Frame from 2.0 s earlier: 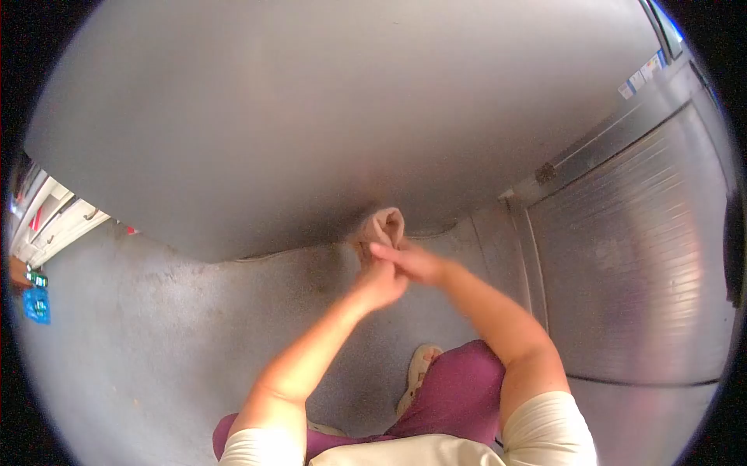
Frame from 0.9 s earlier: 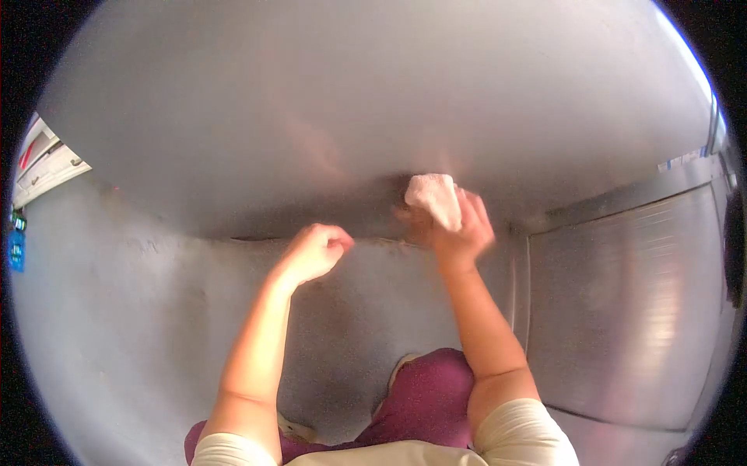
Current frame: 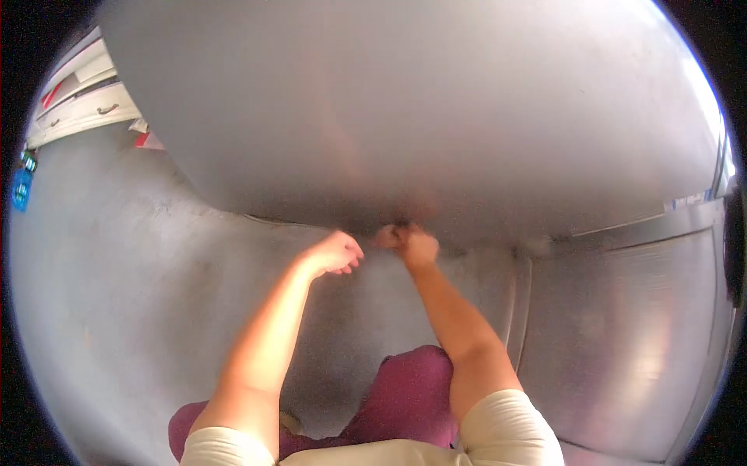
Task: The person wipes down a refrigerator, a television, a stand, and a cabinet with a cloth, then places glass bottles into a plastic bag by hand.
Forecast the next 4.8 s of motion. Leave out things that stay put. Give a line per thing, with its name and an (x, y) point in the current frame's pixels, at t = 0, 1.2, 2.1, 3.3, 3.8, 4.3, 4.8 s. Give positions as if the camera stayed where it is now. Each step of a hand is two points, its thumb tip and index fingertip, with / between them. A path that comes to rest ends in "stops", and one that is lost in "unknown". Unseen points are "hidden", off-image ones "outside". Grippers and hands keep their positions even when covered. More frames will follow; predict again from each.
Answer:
pale pink cleaning cloth: (394, 236) (401, 240) (232, 199) (396, 239) (357, 240) (415, 242) (432, 251)
left hand: (355, 255)/(360, 256) (239, 194)/(249, 188) (171, 190)/(171, 181) (210, 183)/(211, 175) (268, 202)/(271, 194) (290, 201)/(295, 198) (354, 236)/(363, 237)
right hand: (401, 239)/(398, 231) (428, 230)/(406, 219) (253, 188)/(250, 186) (397, 227)/(407, 218) (368, 229)/(374, 221) (433, 233)/(435, 227) (461, 236)/(463, 228)

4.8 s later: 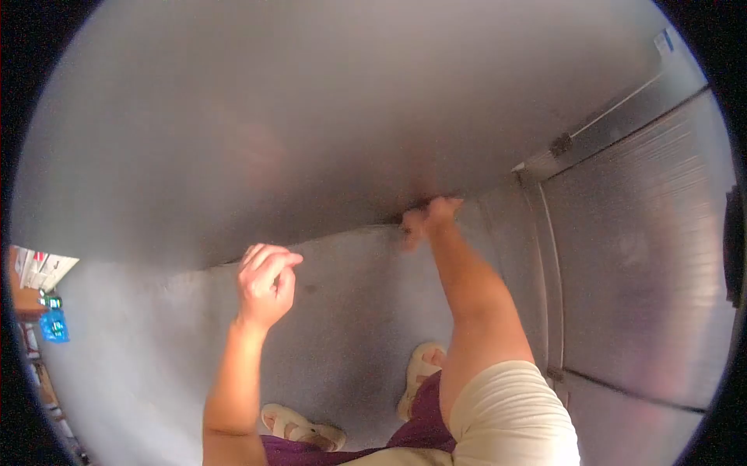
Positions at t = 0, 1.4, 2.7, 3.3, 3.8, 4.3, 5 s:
pale pink cleaning cloth: (420, 221) (473, 197) (485, 182) (478, 192) (434, 198) (401, 218) (434, 218)
left hand: (285, 263)/(293, 260) (355, 195)/(358, 191) (333, 203)/(333, 197) (358, 200)/(356, 200) (387, 189)/(386, 191) (382, 191)/(382, 192) (363, 193)/(366, 196)
right hand: (443, 190)/(444, 180) (498, 175)/(486, 167) (470, 177)/(492, 161) (437, 188)/(467, 172) (396, 192)/(401, 196) (428, 196)/(432, 193) (451, 198)/(446, 196)

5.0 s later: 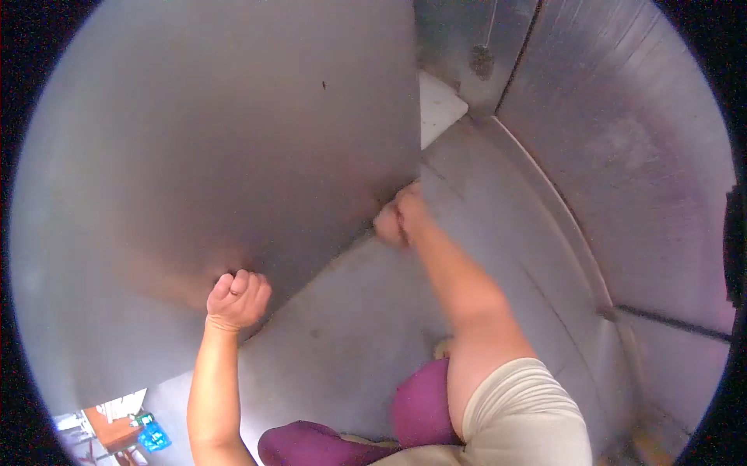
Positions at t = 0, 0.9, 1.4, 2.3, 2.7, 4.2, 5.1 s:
pale pink cleaning cloth: (393, 219) (318, 251) (300, 268) (250, 249) (350, 183) outside hidden
left hand: (256, 283)/(257, 285) (230, 326)/(226, 327) (245, 358)/(243, 355) (268, 363)/(265, 362) (264, 370)/(262, 369) (296, 383)/(291, 385) (318, 387)/(315, 385)
right hand: (399, 190)/(396, 189) (285, 261)/(308, 238) (292, 252)/(303, 242) (245, 290)/(234, 265) (326, 223)/(323, 186) (248, 193)/(196, 76) unknown

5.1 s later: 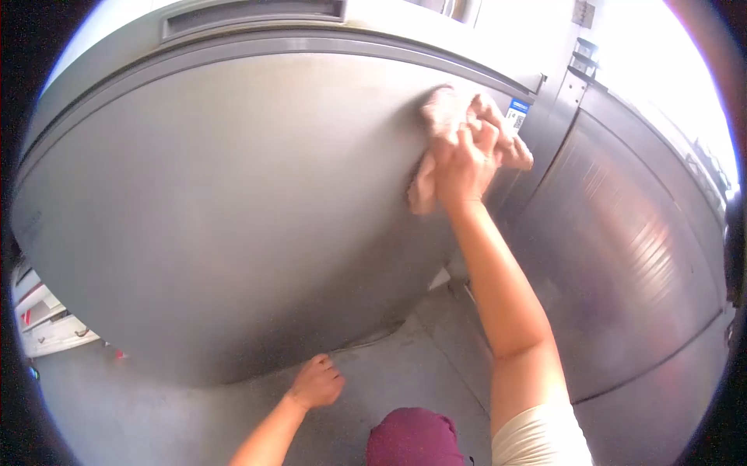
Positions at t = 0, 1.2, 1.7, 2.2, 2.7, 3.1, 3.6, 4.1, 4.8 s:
pale pink cleaning cloth: (462, 130) (407, 308) (441, 337) (407, 365) (337, 390) (250, 357) (242, 365) (203, 386) (196, 390)
left hand: (338, 386)/(338, 383) (357, 380)/(356, 378) (394, 375)/(395, 372) (321, 421)/(323, 418) (275, 433)/(276, 431) (255, 435)/(257, 434) (232, 465)/outside (202, 450)/(181, 429) (202, 450)/(181, 430)
right hand: (439, 136)/(453, 119) (402, 308)/(403, 308) (446, 324)/(441, 317) (405, 356)/(406, 338) (333, 388)/(329, 372) (267, 364)/(247, 358) (237, 374)/(224, 370) (205, 393)/(193, 386) (200, 391)/(186, 384)

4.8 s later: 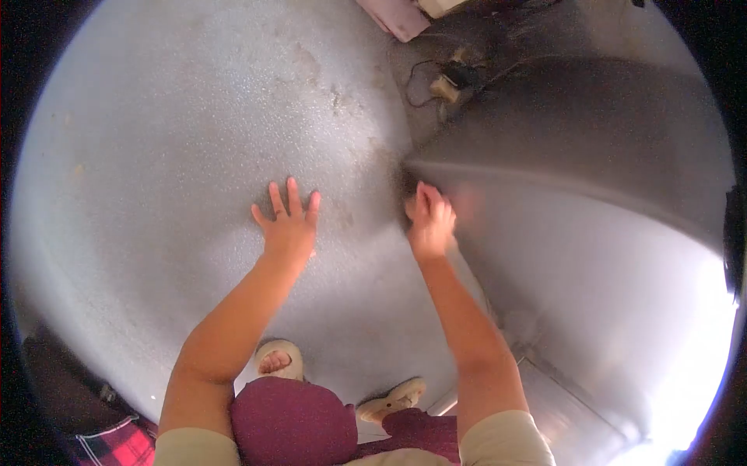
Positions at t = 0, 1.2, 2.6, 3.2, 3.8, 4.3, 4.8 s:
pale pink cleaning cloth: (417, 206) (418, 181) (419, 186) (411, 243) (397, 143) (396, 175) (459, 149)
left hand: (310, 252)/(313, 195) (414, 147)/(416, 142) (438, 142)/(427, 162) (382, 201)/(431, 212) (270, 188)/(268, 124) (257, 195)/(268, 136) (454, 160)/(449, 128)
right hand: (415, 209)/(418, 185) (540, 250)/(550, 228) (539, 263)/(553, 243) (394, 285)/(441, 227) (410, 173)/(397, 134) (398, 203)/(371, 185) (468, 160)/(449, 162)

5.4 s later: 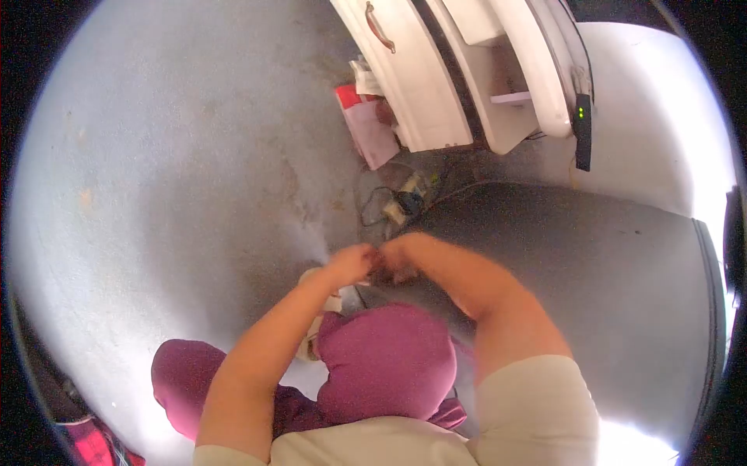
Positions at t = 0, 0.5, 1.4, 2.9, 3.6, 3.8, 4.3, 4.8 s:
pale pink cleaning cloth: (389, 266) (387, 268) (367, 300) (614, 461) hidden (718, 309) (715, 281) (666, 246)
left hand: (374, 261)/(378, 253) (350, 282)/(361, 269) (349, 301)/(352, 256) outside/(576, 455) unknown
right hand: (391, 272)/(383, 271) (392, 271)/(394, 265) (325, 351)/(350, 292) unknown

